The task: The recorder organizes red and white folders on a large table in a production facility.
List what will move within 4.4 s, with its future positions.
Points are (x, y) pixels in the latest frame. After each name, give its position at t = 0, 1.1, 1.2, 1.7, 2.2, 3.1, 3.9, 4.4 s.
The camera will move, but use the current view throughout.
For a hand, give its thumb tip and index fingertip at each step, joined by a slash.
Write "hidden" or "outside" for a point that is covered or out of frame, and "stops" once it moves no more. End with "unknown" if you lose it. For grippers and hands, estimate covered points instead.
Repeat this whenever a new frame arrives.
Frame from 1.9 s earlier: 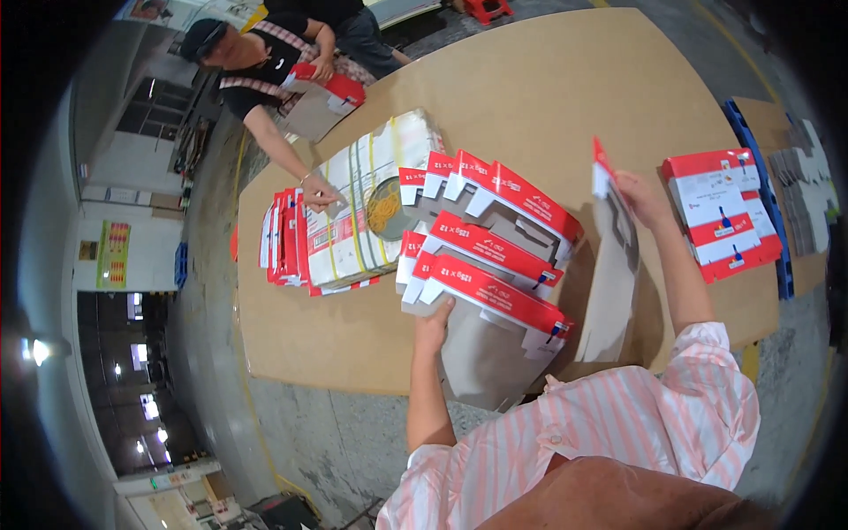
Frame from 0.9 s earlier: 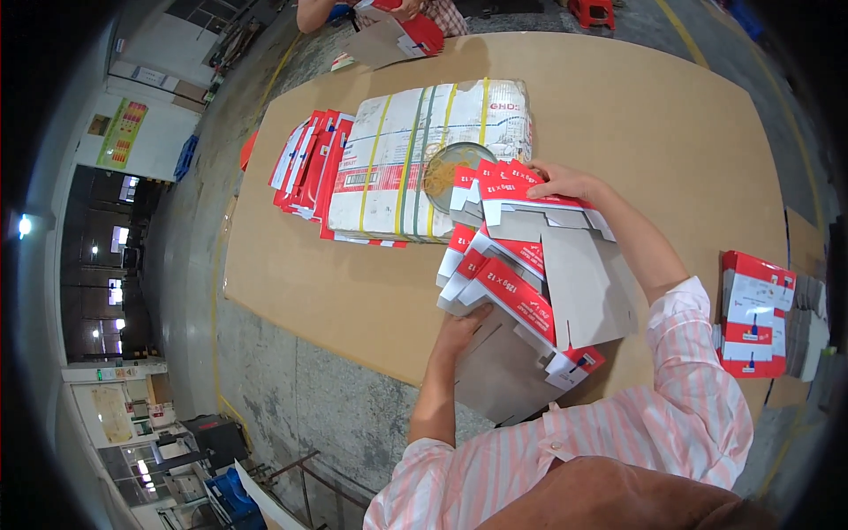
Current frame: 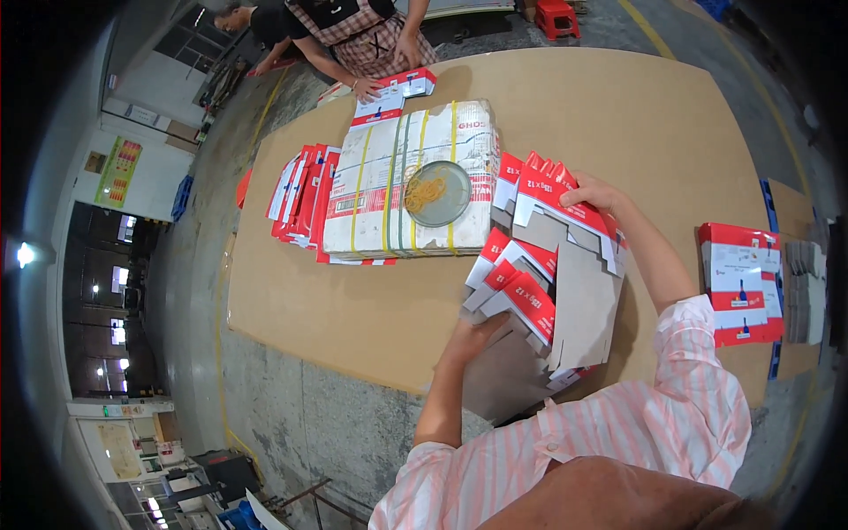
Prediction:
bunch of red and white flat cartons: (546, 285) (520, 347) (530, 336) (553, 327) (550, 329) (512, 335) (536, 330) (549, 335)
left hand: (507, 319)/(501, 296) (414, 337)/(404, 319) (442, 337)/(433, 319) (486, 348)/(484, 333) (476, 348)/(472, 331) (496, 341)/(499, 315) (534, 364)/(532, 333) (514, 357)/(515, 345)
right hand: (560, 205)/(550, 191) (664, 289)/(662, 253) (618, 294)/(613, 262) (600, 281)/(595, 254) (620, 271)/(617, 244) (539, 323)/(548, 305) (558, 372)/(567, 295) (573, 337)/(569, 331)

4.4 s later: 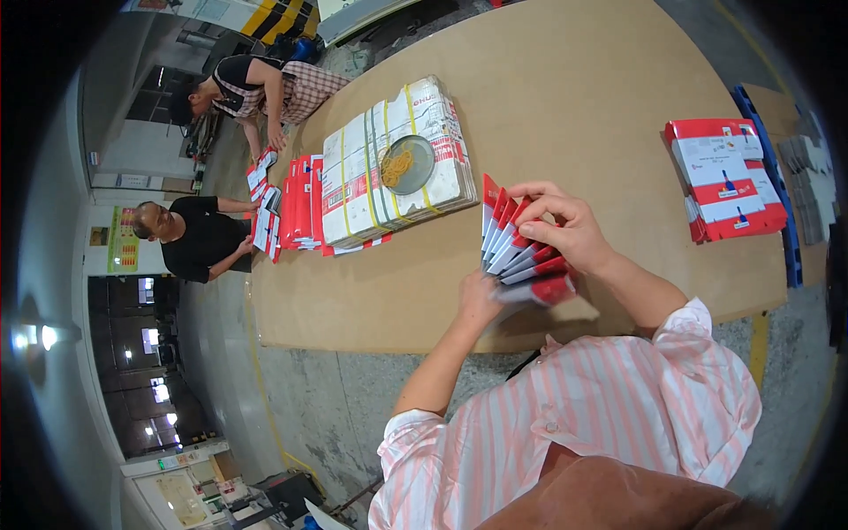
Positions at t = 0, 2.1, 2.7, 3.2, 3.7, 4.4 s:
bunch of red and white flat cartons: (522, 252) (515, 244) (509, 244) (511, 245) (526, 246) (489, 270)
left hand: (506, 288)/(504, 277) (510, 267)/(503, 244) (510, 267)/(505, 249) (511, 266)/(506, 248) (509, 271)/(504, 265) (475, 302)/(464, 274)
right hand: (527, 235)/(520, 230) (532, 270)/(521, 209) (541, 267)/(547, 220) (538, 266)/(544, 245) (553, 231)/(546, 205) (436, 166)/(436, 164)

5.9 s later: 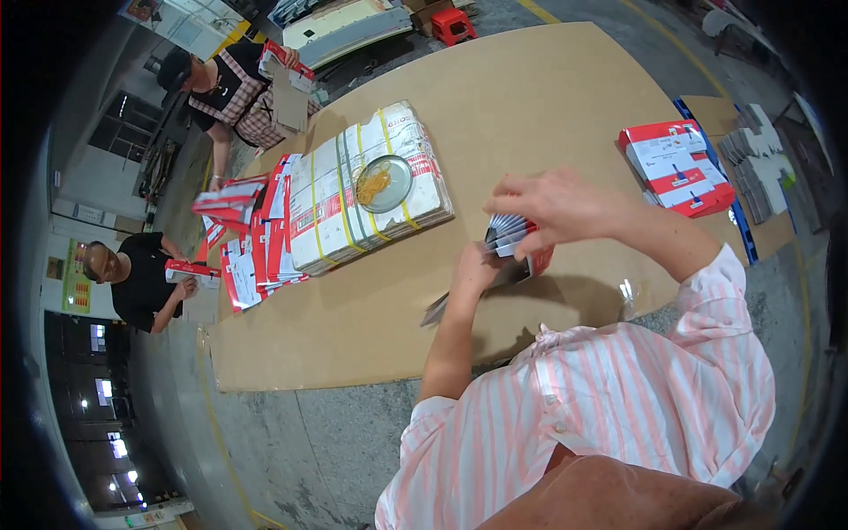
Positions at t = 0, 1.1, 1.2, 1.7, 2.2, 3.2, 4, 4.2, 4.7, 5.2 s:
bunch of red and white flat cartons: (511, 249) (508, 247) (504, 253) (523, 265) (516, 264) (503, 261) (510, 263) (515, 255) (523, 248) (523, 254)
left hand: (506, 255)/(498, 248) (501, 252)/(491, 237) (498, 259)/(489, 245) (514, 238)/(533, 214) (529, 228)/(538, 215) (477, 263)/(474, 253) (487, 282)/(472, 259) (486, 276)/(480, 265) (491, 270)/(482, 264) (492, 278)/(486, 272)
right hand: (531, 242)/(500, 196) (530, 246)/(503, 210) (530, 239)/(507, 214) (535, 229)/(511, 211) (530, 230)/(514, 211) (540, 235)/(515, 212) (536, 245)/(515, 202) (550, 197)/(519, 193) (542, 179)/(537, 186) (559, 176)/(547, 185)

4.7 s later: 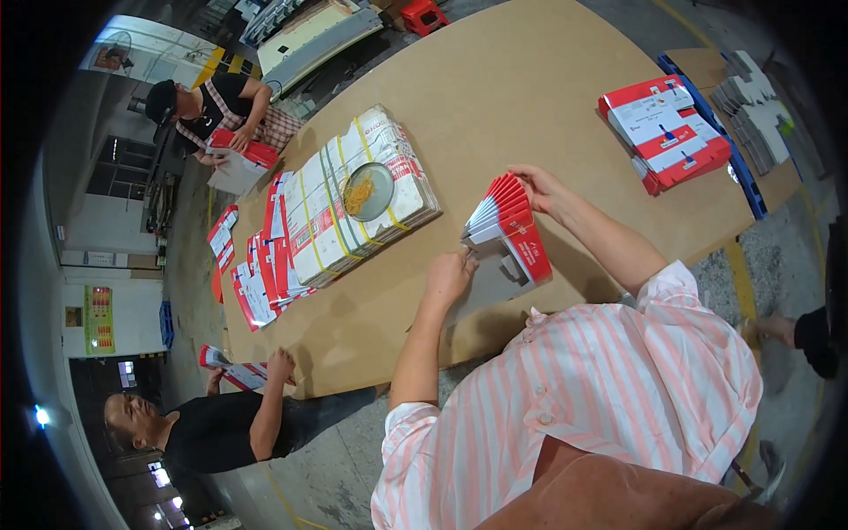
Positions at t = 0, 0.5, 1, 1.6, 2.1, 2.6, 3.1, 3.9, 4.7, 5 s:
bunch of red and white flat cartons: (504, 238) (505, 244) (506, 236) (521, 249) (531, 285) (513, 266) (511, 250) (534, 223) (538, 234) (536, 232)
left hand: (475, 266)/(466, 261) (477, 273)/(471, 267) (484, 271)/(473, 268) (507, 290)/(500, 276) (517, 312)/(511, 289) (511, 288)/(514, 266) (521, 282)/(526, 260) (495, 270)/(479, 263) (509, 289)/(491, 273) (530, 270)/(512, 249)
right hand: (512, 165)/(508, 173) (525, 160)/(516, 171) (533, 271)/(521, 201) (539, 258)/(528, 231) (542, 294)/(516, 253) (549, 287)/(524, 250) (574, 259)/(553, 223) (561, 260)/(553, 250) (573, 284)/(564, 249) (570, 284)/(561, 248)

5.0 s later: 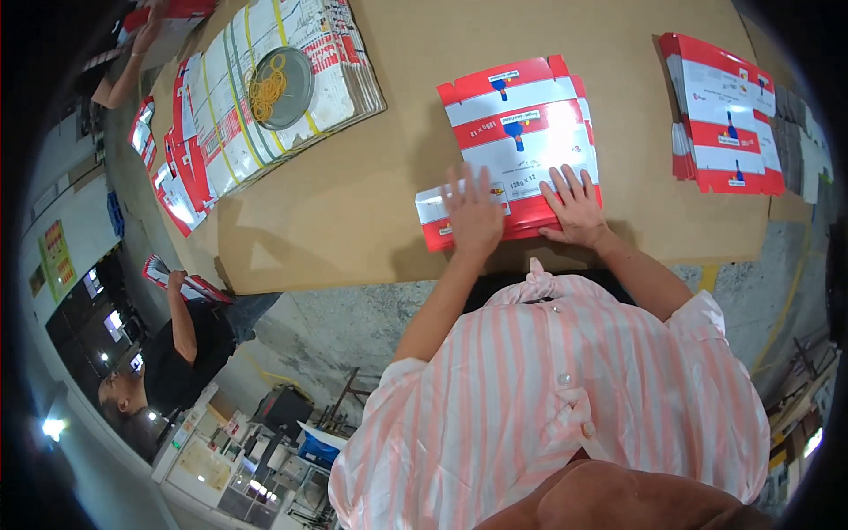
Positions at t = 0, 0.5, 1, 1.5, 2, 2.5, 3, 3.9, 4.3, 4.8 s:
bunch of red and white flat cartons: (519, 155) (522, 153) (516, 161) (510, 161) (517, 157) (525, 155) (528, 148) (517, 236) (529, 234) (621, 223)
left hand: (498, 203)/(482, 171) (515, 204)/(501, 174) (518, 193)/(501, 164) (488, 203)/(460, 180) (487, 197)/(460, 174) (483, 194)/(458, 173) (487, 142)/(470, 138) (485, 225)/(482, 209) (484, 221)/(480, 206) (523, 150)/(509, 104)
right hand: (542, 232)/(545, 187) (540, 232)/(544, 191) (535, 209)/(531, 179) (548, 204)/(540, 175) (547, 197)/(541, 167) (568, 185)/(563, 155) (587, 135)/(591, 131) (581, 218)/(572, 186) (580, 225)/(581, 201) (631, 234)/(630, 207)

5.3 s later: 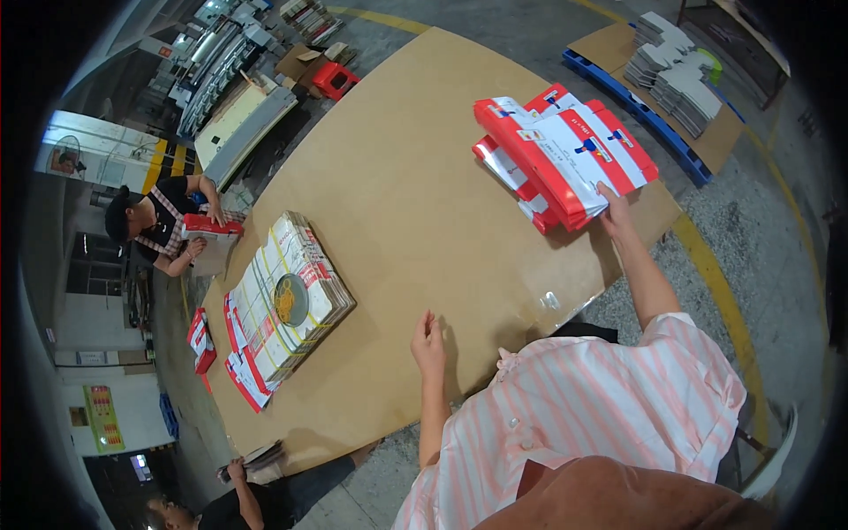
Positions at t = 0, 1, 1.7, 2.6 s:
left hand: (435, 322)/(429, 312) (479, 324)/(475, 317) (504, 320)/(500, 312) (505, 350)/(498, 342)
right hand: (599, 184)/(600, 174) (592, 173)/(590, 169) (598, 168)/(593, 194) (527, 334)/(540, 332)

